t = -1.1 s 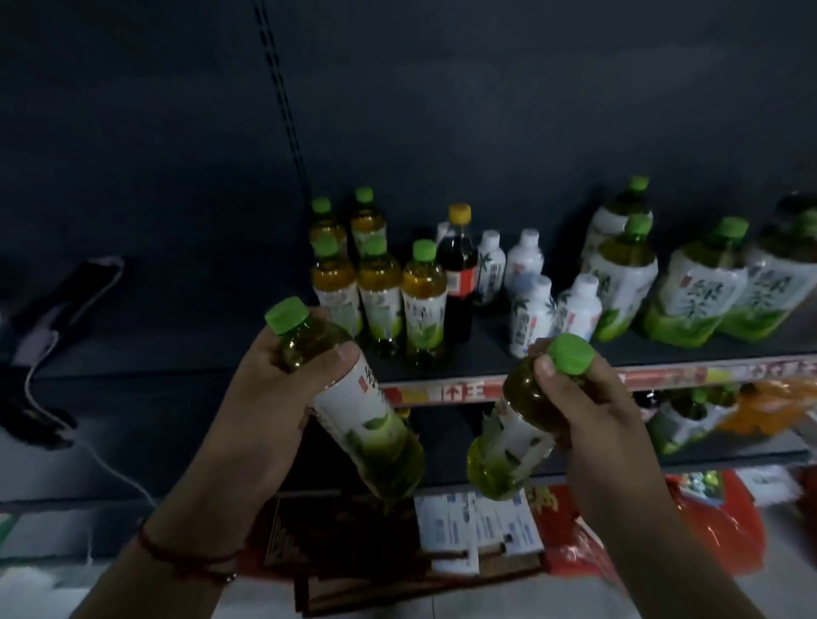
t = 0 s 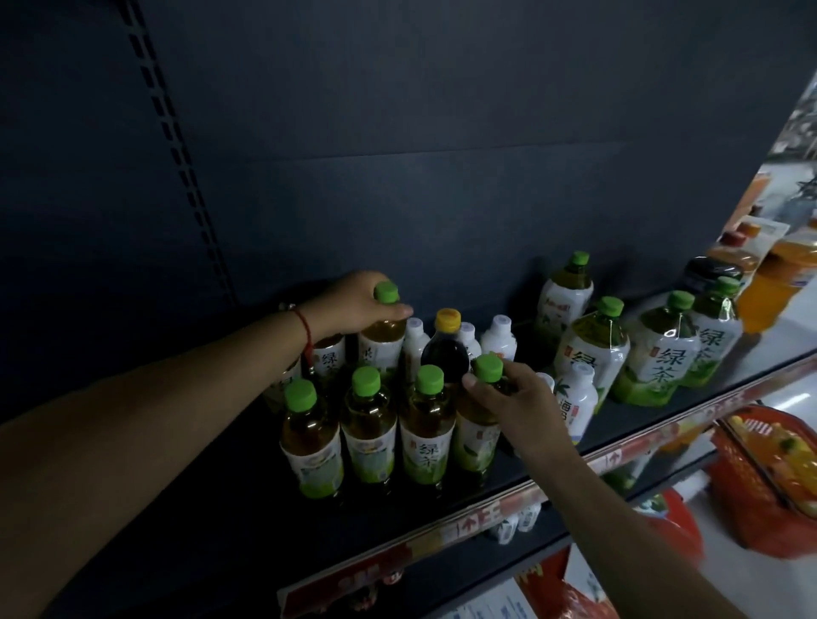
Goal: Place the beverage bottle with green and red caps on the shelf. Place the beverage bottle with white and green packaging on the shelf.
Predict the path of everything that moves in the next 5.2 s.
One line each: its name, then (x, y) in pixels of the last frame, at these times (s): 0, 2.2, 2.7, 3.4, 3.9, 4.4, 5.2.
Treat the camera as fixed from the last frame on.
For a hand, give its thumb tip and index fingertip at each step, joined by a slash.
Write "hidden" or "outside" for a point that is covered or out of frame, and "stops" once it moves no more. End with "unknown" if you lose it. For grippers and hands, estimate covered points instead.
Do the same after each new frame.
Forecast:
small green tea bottle: (382, 334) hidden hidden (390, 351) stops
small green tea bottle: (477, 421) (431, 407) stops
yellow-capped cola bottle: (446, 355) hidden hidden (667, 560) (530, 556) (442, 548) (433, 542)
red-capped dark soda bottle with blue label: (715, 268) (742, 272) outside outside (689, 540) (598, 516) (577, 481)
right hand: (466, 378)/(469, 376) (701, 264)/(709, 261) (799, 240)/(802, 241) outside (666, 507)/(670, 501) (592, 486)/(591, 484) (577, 457)/(579, 449)

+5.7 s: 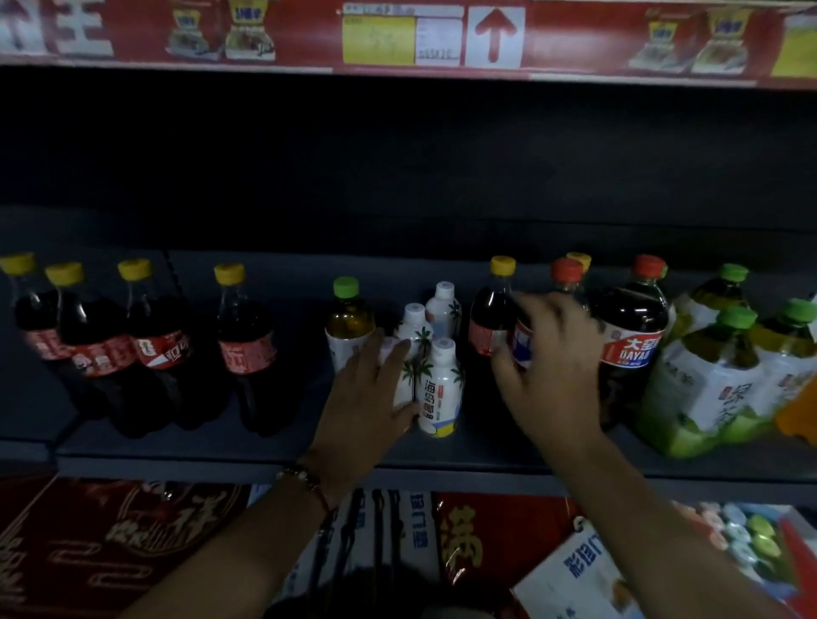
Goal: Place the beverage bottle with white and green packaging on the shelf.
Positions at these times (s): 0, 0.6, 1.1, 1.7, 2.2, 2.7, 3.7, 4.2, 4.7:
small white coconut drink bottle: (401, 376) (353, 434) (172, 259) hidden outside outside hidden hidden hidden
small white coconut drink bottle: (439, 388) (426, 428) (645, 411) outside outside outside outside stops
small green tea bottle: (347, 332) (347, 332) (347, 332) (347, 332) (347, 332) (347, 332) (347, 332) (351, 330) (312, 493)
small white coconut drink bottle: (414, 332) (414, 332) (414, 332) (414, 332) (414, 332) (414, 332) (414, 332) (408, 346) (419, 437)
left hand: (416, 406)/(400, 342) (371, 423)/(346, 388) (142, 35)/(203, 249) unknown
right hand: (502, 336)/(523, 295) (401, 416)/(411, 393) (685, 226)/(634, 230) unknown

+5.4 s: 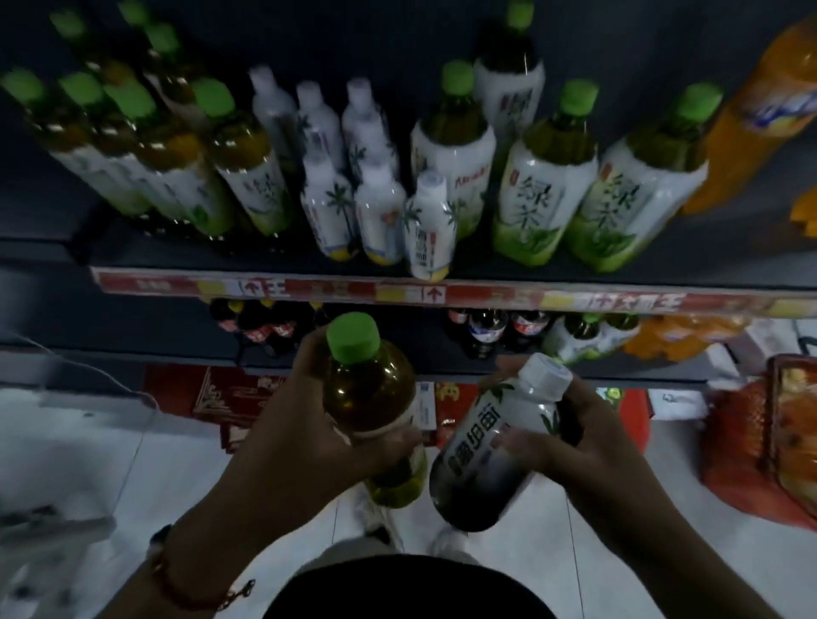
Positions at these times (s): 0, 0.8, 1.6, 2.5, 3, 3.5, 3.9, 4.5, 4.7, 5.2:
small green tea bottle: (377, 411) outside (295, 94) (293, 115) stops
small white coconut drink bottle: (495, 444) (493, 171) (410, 224) (408, 209) stops
small white coconut drink bottle: hidden hidden hidden hidden hidden (436, 284) (429, 316) (468, 361) (463, 370) (438, 419)
large green tea bottle: (572, 336) (572, 336) (572, 336) (572, 336) (572, 336) (572, 336) (572, 336) (570, 337) (558, 354) (550, 480)
left hand: (435, 457)/(381, 341) outside (322, 93)/(303, 41) (340, 277)/(350, 271) (421, 324)/(423, 324) (449, 277)/(439, 257) (437, 313)/(436, 313) (474, 355)/(472, 346) (468, 359)/(467, 352) (444, 387)/(438, 374)
right hand: (507, 446)/(492, 376) (465, 146)/(486, 130) (387, 225)/(396, 184) (411, 278)/(425, 242) (476, 320)/(487, 304) (476, 307)/(482, 283) (475, 311)/(486, 289) (548, 338)/(593, 324) (537, 358)/(573, 338) (543, 482)/(580, 429)

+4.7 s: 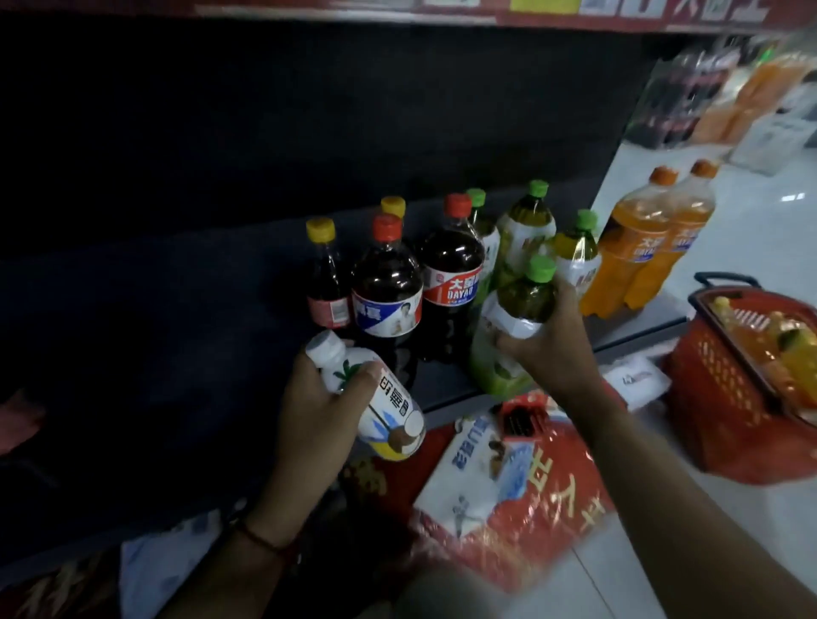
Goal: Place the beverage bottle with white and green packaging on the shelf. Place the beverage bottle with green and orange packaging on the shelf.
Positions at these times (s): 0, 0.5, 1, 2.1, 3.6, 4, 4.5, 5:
small white coconut drink bottle: (369, 397) hidden hidden outside hidden hidden outside outside
large green tea bottle: (513, 329) hidden hidden outside hidden hidden outside outside
large green tea bottle: (480, 243) (480, 243) (480, 243) (480, 243) (480, 243) (508, 261) (707, 373) hidden
large green tea bottle: (573, 262) (573, 262) hidden hidden (558, 269) (550, 289) outside outside

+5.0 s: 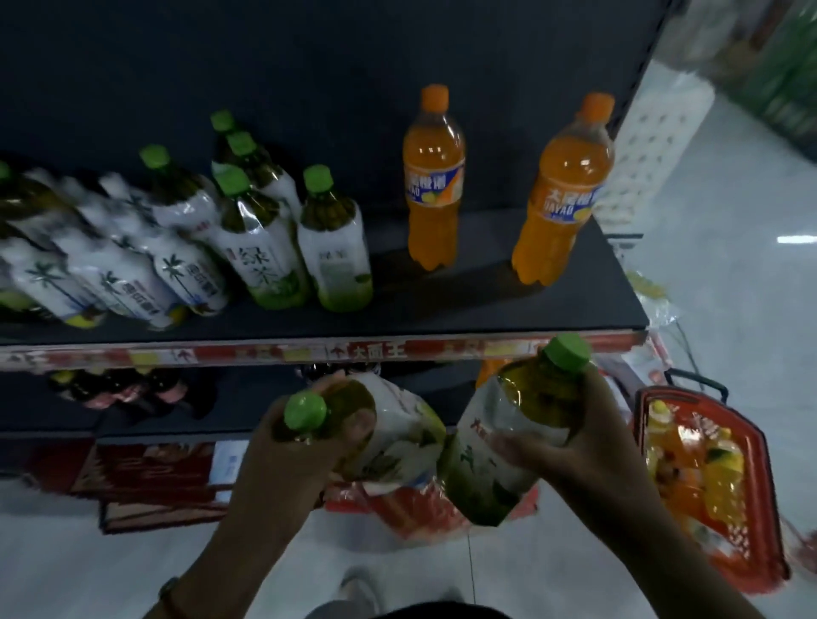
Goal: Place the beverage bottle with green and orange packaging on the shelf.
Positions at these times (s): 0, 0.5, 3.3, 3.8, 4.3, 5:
large green tea bottle: (377, 431) (406, 267) (409, 250) stops
large green tea bottle: (513, 431) (490, 291) (488, 248) stops
orange soda bottle: (434, 181) (434, 181) hidden (375, 443) (404, 384) (399, 359)
orange soda bottle: (563, 194) (563, 194) hidden (477, 450) (458, 388) (471, 373)
left hand: (371, 432)/(343, 393) (436, 240)/(420, 220) unknown
right hand: (494, 451)/(521, 370) (452, 279)/(492, 222) unknown

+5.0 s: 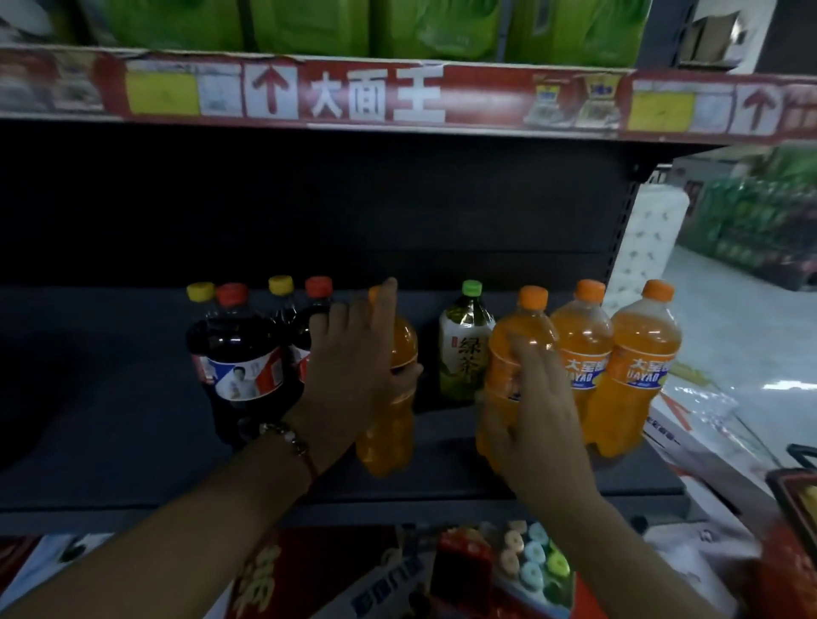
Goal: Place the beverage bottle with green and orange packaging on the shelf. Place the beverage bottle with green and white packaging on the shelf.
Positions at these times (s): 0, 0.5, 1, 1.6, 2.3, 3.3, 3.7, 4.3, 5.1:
large green tea bottle: (466, 345) (454, 361) (442, 374) (444, 413) (444, 437) outside outside outside hidden
left hand: (416, 368)/(378, 281) (407, 376)/(368, 290) (408, 359)/(373, 276) (412, 355)/(373, 269) (406, 357)/(375, 297) unknown
right hand: (483, 395)/(510, 330) (432, 315)/(481, 269) (421, 349)/(453, 302) (430, 351)/(460, 346) (437, 367)/(447, 384) unknown

